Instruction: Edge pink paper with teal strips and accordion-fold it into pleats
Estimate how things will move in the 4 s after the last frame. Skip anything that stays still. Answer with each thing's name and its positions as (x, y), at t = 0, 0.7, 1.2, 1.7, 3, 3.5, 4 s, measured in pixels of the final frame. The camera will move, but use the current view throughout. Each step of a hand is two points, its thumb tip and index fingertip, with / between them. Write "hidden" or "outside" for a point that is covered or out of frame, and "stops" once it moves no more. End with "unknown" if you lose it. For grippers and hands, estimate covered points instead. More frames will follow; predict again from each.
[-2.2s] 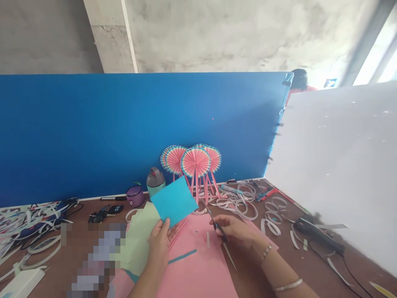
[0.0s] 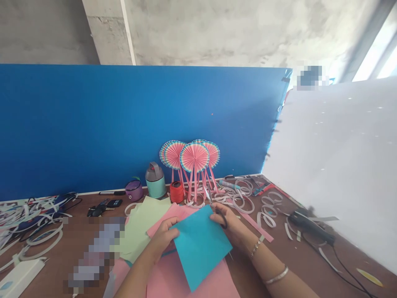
teal paper sheet: (202, 246) (209, 270) (209, 271) (196, 216) (171, 204) stops
black-handled scissors: (217, 212) (205, 236) (205, 235) (222, 208) (206, 224) stops
left hand: (182, 234)/(184, 230) (190, 226)/(192, 222) (192, 223)/(194, 232) (197, 233)/(202, 225) (161, 206)/(162, 200) stops
right hand: (210, 216)/(211, 212) (206, 252)/(201, 244) (205, 249)/(200, 240) (213, 208)/(213, 205) (199, 230)/(199, 226) stops

